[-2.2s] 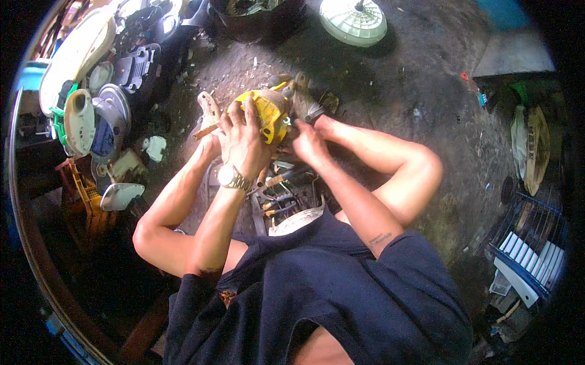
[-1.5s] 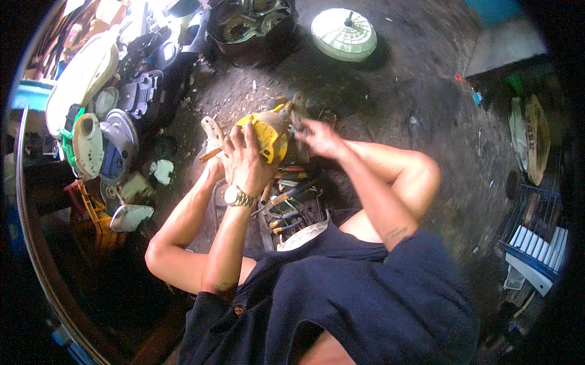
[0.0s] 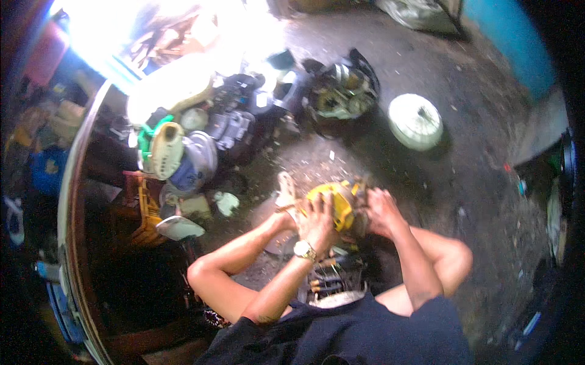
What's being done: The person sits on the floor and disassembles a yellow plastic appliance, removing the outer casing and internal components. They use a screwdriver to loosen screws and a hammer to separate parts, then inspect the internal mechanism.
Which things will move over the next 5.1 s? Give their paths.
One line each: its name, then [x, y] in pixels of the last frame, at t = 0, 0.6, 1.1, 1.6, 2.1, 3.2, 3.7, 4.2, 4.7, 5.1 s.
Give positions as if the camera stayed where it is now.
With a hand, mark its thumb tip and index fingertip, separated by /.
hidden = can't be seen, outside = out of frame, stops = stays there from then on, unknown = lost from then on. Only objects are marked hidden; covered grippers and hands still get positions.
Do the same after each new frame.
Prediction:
small metal wrench: hidden hidden [348, 231] [343, 229] [363, 196] [346, 232] [360, 200] [345, 231] [361, 209] [359, 204]
left hand: [333, 227]/[328, 193] [339, 228]/[325, 192] [340, 225]/[326, 191] [342, 226]/[325, 191] [342, 225]/[327, 191] stops
right hand: [364, 210]/[365, 200] [356, 205]/[356, 199] [349, 231]/[351, 225] [351, 232]/[351, 224] [362, 206]/[365, 195] [354, 226]/[352, 217] [359, 205]/[361, 199] [355, 229]/[354, 214] [362, 209]/[368, 208] [360, 206]/[363, 203]

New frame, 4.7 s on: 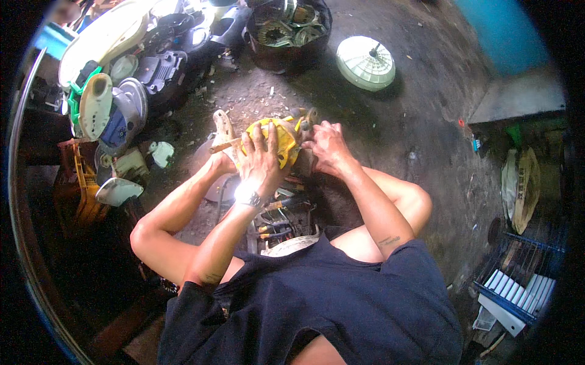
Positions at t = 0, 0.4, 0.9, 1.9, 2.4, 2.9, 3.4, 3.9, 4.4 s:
yellow appliance with rusty metal frame: [275, 141] [274, 142] [273, 143] [273, 144] [275, 128] stops
small metal wrench: [306, 146] [304, 140] [300, 142] [304, 159] [296, 137] [297, 141] [301, 132] stops
left hand: [291, 159]/[272, 125] [289, 159]/[271, 125] [287, 163]/[269, 126] [279, 164]/[268, 123] [276, 144]/[269, 98] [276, 153]/[270, 106] [275, 152]/[271, 107] [282, 151]/[271, 105] [276, 151]/[271, 106]
right hand: [307, 146]/[313, 145] [305, 143]/[308, 139] [306, 138]/[310, 136] [306, 165]/[305, 154] [304, 140]/[303, 135] stops

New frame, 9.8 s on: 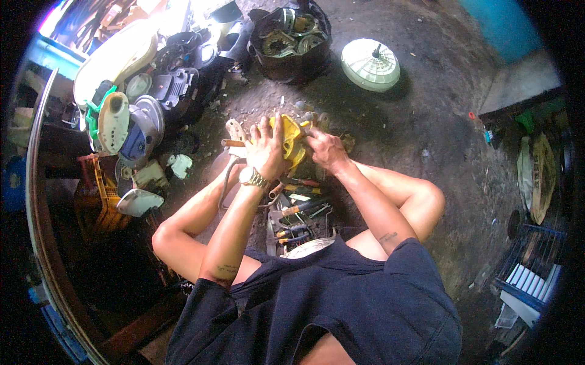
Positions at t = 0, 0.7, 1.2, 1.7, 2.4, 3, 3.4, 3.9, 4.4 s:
yellow appliance with rusty metal frame: [284, 141] [270, 140] [268, 140] stops
small metal wrench: [305, 137] [277, 204] [256, 208] hidden hidden hidden hidden hidden hidden
small brass bits: hidden hidden hidden [214, 193] hidden hidden [215, 219] stops
left hand: [287, 157]/[277, 114] [261, 154]/[247, 106] [262, 144]/[262, 108] [196, 179]/[191, 168] [250, 201]/[248, 198] [220, 219]/[218, 216] [211, 222]/[208, 216] [211, 215]/[211, 212] [205, 227]/[203, 225]
right hand: [314, 145]/[309, 140] [273, 198]/[273, 196] [252, 199]/[254, 199] [268, 198]/[269, 198] [251, 196]/[248, 191] [222, 219]/[220, 214] [227, 213]/[225, 207] [225, 212]/[226, 209] [217, 218]/[216, 216]

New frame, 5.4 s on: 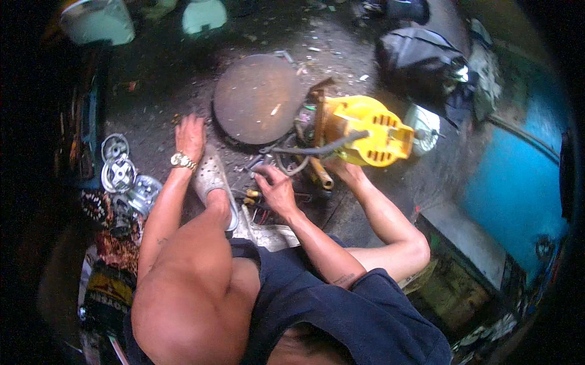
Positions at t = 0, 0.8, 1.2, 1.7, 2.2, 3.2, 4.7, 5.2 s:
yellow appliance with rusty metal frame: [364, 130] [361, 130] [322, 129] [309, 107] [334, 121] [294, 79] [274, 73] [273, 77]
claw hammer: hidden [291, 188] [291, 188] [291, 188] [291, 187] [292, 185] [290, 149] [297, 139]
left hand: [201, 128]/[201, 121] [185, 108]/[179, 96] [199, 116]/[202, 110] [197, 106]/[192, 94] [381, 102]/[398, 80] [262, 8]/[251, 7] [230, 117]/[210, 77] [230, 117]/[211, 75]
right hand: [259, 176]/[259, 169] [424, 124]/[409, 120] [355, 123]/[356, 123] [291, 65]/[297, 77] [259, 52]/[267, 54] [294, 193]/[298, 179] [273, 156]/[276, 149] [275, 155]/[282, 146]

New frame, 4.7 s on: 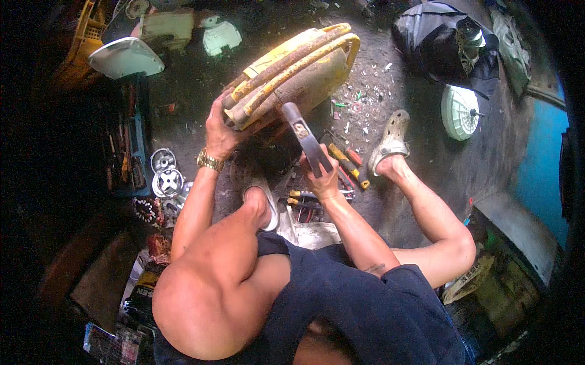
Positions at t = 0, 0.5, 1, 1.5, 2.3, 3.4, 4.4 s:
yellow appliance with rusty metal frame: [288, 80] [288, 85] [290, 78] [290, 83] [290, 89] [305, 76] [294, 82]
claw hammer: [309, 146] [312, 136] [326, 134] [305, 141] [329, 161] [326, 172] [319, 182]
left hand: [257, 126]/[232, 94] [257, 126]/[232, 93] [256, 128]/[232, 96] [262, 140]/[227, 96] [262, 136]/[232, 98] [281, 122]/[250, 75] [271, 129]/[237, 97]
right hand: [303, 157]/[305, 150] [304, 156]/[308, 146] [310, 154]/[314, 142] [297, 157]/[301, 152] [325, 172]/[331, 165] [338, 187]/[343, 172] [333, 188]/[332, 178]

